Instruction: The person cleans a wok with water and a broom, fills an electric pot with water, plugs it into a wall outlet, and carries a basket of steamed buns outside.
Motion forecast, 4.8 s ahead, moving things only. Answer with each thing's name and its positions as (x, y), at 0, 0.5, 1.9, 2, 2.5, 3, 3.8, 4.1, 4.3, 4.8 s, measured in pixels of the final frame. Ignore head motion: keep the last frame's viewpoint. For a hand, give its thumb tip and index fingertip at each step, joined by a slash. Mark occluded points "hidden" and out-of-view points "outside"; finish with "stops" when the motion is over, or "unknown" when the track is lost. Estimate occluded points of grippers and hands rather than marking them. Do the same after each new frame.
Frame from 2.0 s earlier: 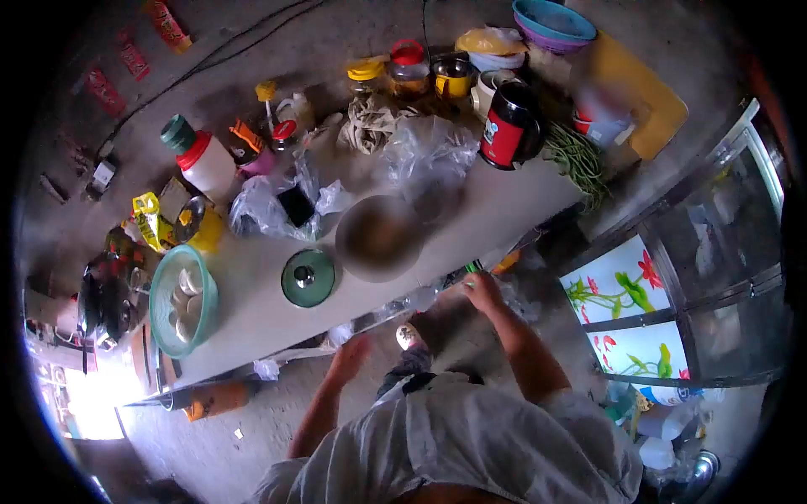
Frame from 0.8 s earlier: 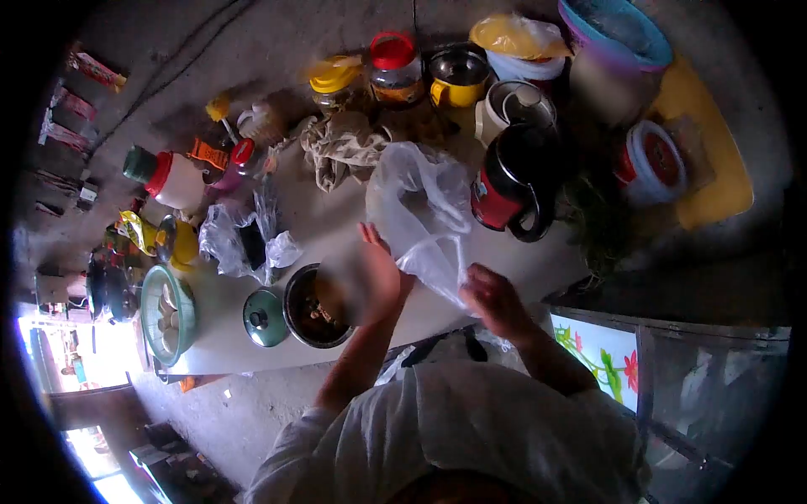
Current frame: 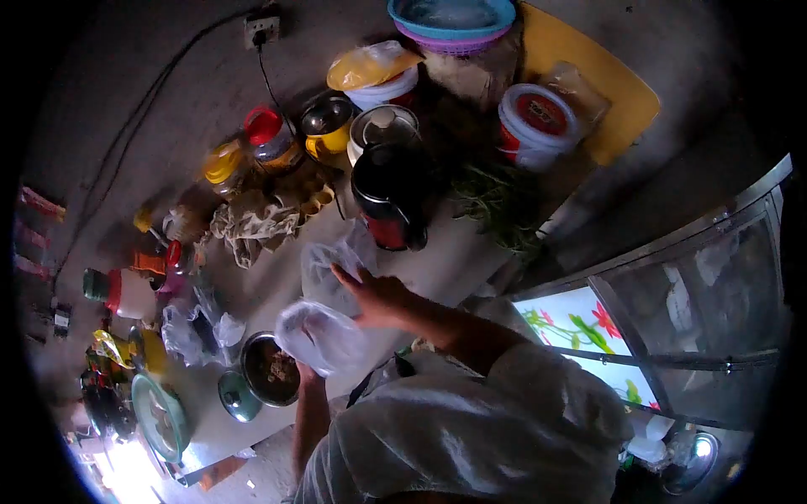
clear plastic bag: (328, 309) (360, 301) (374, 305) (399, 301) (502, 189) (464, 108) (457, 93) stops
left hand: (313, 337)/(310, 330) (330, 325)/(326, 310) (354, 316)/(366, 314) (363, 322)/(376, 318) (329, 351)/(337, 347) (311, 356)/(318, 353) (315, 338)/(322, 336) (315, 338)/(320, 337) (313, 347)/(318, 345) (314, 342)/(318, 338)
right hand: (357, 303)/(346, 270) (336, 358)/(309, 347) (419, 289)/(405, 283) (437, 276)/(423, 271) (543, 164)/(531, 159) (482, 77)/(477, 78) (418, 73)/(408, 53) (362, 105)/(366, 101) (397, 129)/(409, 130) (315, 79)/(319, 75)

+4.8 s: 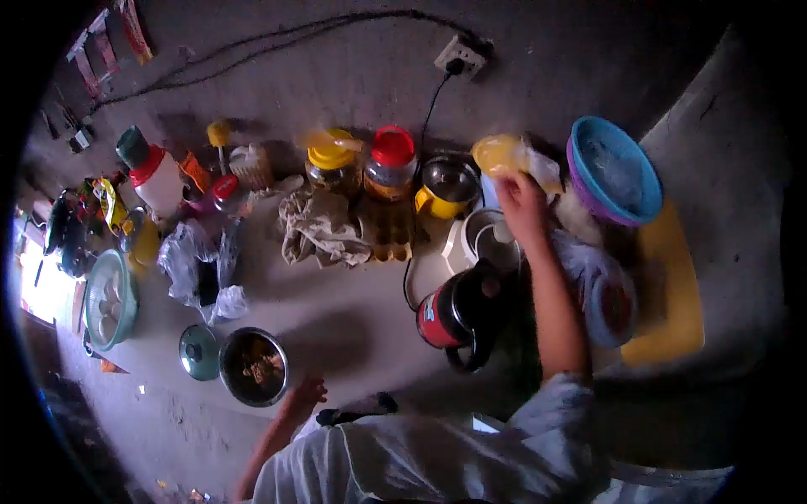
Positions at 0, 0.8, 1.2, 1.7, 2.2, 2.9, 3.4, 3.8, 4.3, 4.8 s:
beige cloth: (322, 228) (322, 228) (322, 228) (322, 228) (322, 228) (304, 220) (312, 131) (463, 418) (447, 401) (435, 390)
left hand: (318, 387)/(322, 382) (312, 380)/(316, 377) (308, 383)/(313, 379) (356, 362)/(318, 312) (226, 423)/(258, 442) (192, 448)/(231, 471) (191, 420)/(227, 442) (195, 399)/(227, 429) (251, 409)/(268, 445) (169, 411)/(205, 450)
right hand: (499, 183)/(503, 179) (441, 65)/(460, 69) (441, 69)/(461, 72) (356, 392)/(363, 365) (367, 306)/(372, 301) (324, 197)/(328, 185) (431, 24)/(415, 11) (631, 445)/(642, 389) (514, 392)/(516, 379) (464, 355)/(476, 343)

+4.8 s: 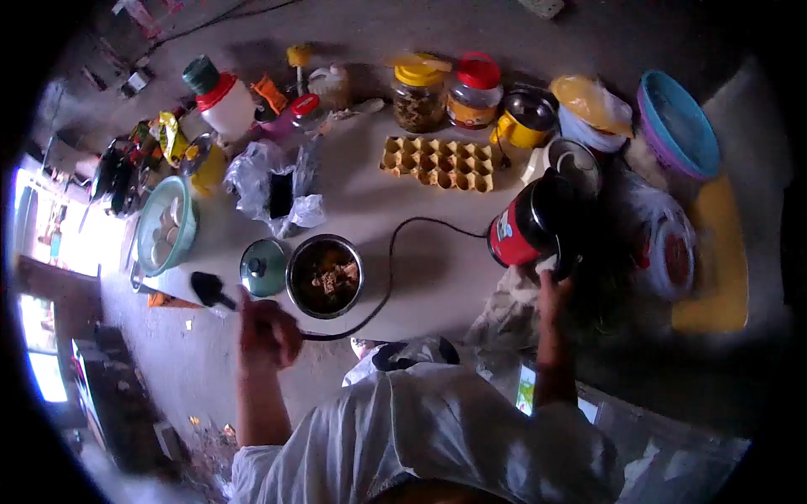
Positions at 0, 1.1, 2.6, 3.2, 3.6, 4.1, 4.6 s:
red and black electric kettle: (536, 227) (338, 144) (361, 100) stops
beige cloth: (511, 309) (401, 235) (575, 282) (521, 223) stops
left hand: (236, 291)/(272, 340) (165, 46)/(209, 55) (415, 166)/(418, 157) (392, 178)/(405, 168) (412, 199)/(418, 184) (406, 224)/(407, 209) (436, 198)/(441, 172)
right hand: (546, 269)/(557, 260) (332, 168)/(355, 175) (595, 264)/(610, 252) (499, 138)/(508, 135) (493, 115)/(504, 117) (511, 114)/(514, 107) (504, 119)/(507, 110)

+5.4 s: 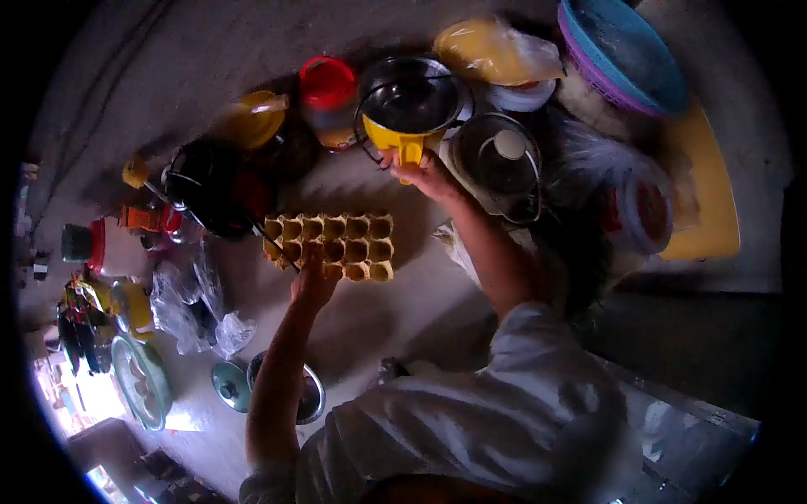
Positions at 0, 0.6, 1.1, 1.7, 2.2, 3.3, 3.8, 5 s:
beige cloth: (464, 252) (464, 252) (502, 272) (680, 226) (655, 319) hidden hidden hidden
yellow electric pot: (407, 110) (331, 289) (374, 381) (378, 468) outside outside outside (120, 480)
yellow egg tray: (330, 244) (400, 288) (400, 288) (400, 288) (400, 288) hidden hidden hidden
left hand: (330, 269)/(320, 243) (313, 340)/(327, 324) (341, 407)/(341, 395) (336, 484)/(339, 466) outside outside outside (133, 483)/(135, 483)
right hand: (396, 170)/(390, 159) (356, 357)/(342, 346) (538, 291)/(547, 282) (702, 203)/(710, 190) (481, 335)/(494, 320) outside outside (118, 469)/(118, 465)

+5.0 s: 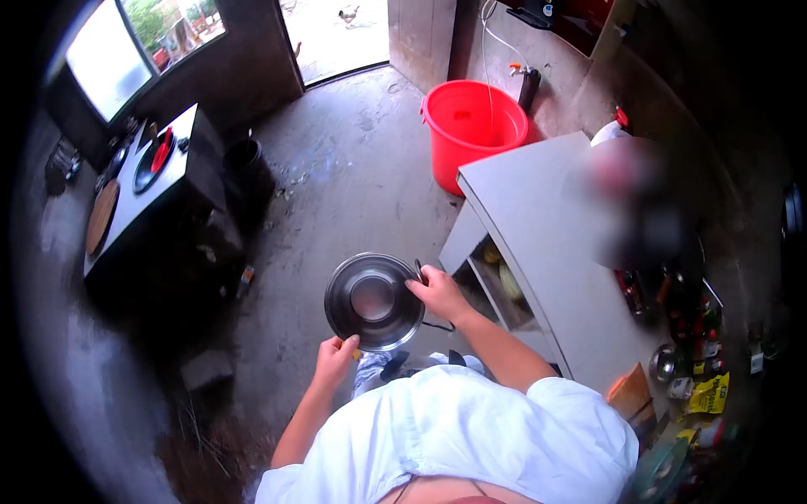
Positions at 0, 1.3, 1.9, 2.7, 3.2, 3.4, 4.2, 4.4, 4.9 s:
yellow electric pot: (375, 302) (483, 76) (492, 81) (505, 88) (504, 88) (503, 88) (502, 87) (501, 86) (474, 88)
left hand: (355, 337)/(358, 343) (472, 74)/(469, 81) (483, 78)/(478, 85) (493, 85)/(491, 93) (492, 86)/(489, 93) (491, 86)/(489, 93) (491, 85)/(488, 91) (489, 84)/(486, 89) (460, 82)/(458, 86)
right hand: (412, 282)/(424, 285) (507, 104)/(511, 112) (512, 65)/(519, 67) (519, 66)/(519, 62) (515, 60)/(520, 61) (514, 61)/(520, 63) (515, 64)/(519, 65) (519, 66)/(517, 71) (461, 115)/(458, 121)

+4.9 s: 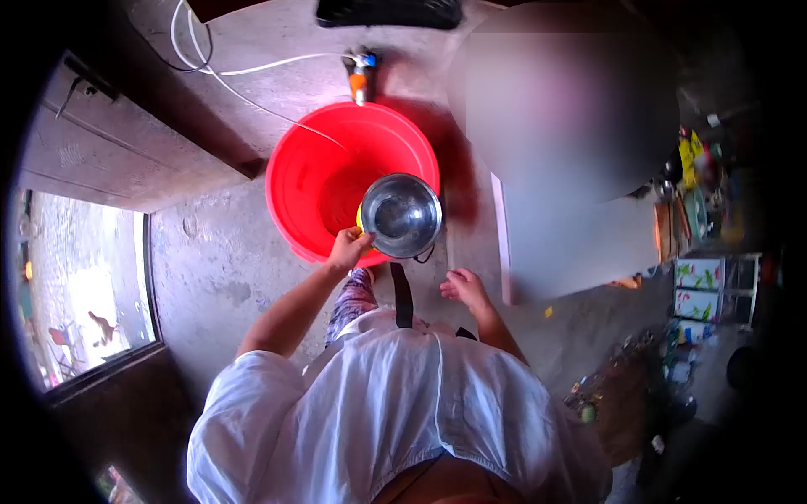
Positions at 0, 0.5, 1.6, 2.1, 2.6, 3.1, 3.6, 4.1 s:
yellow electric pot: (400, 215) (551, 370) (686, 349) (708, 320) (719, 296) (726, 259) (727, 227) (723, 212)
left hand: (372, 234)/(375, 238) (527, 376)/(519, 376) (685, 343)/(681, 344) (707, 314)/(703, 316) (718, 293)/(716, 294) (725, 259)/(723, 260) (726, 229)/(725, 228) (725, 218)/(723, 218)
right hand: (450, 273)/(448, 276) (523, 398)/(501, 401) (627, 407)/(627, 407) (666, 387)/(664, 387) (679, 370)/(677, 368) (719, 298)/(718, 297) (723, 248)/(723, 247) (723, 209)/(723, 207)

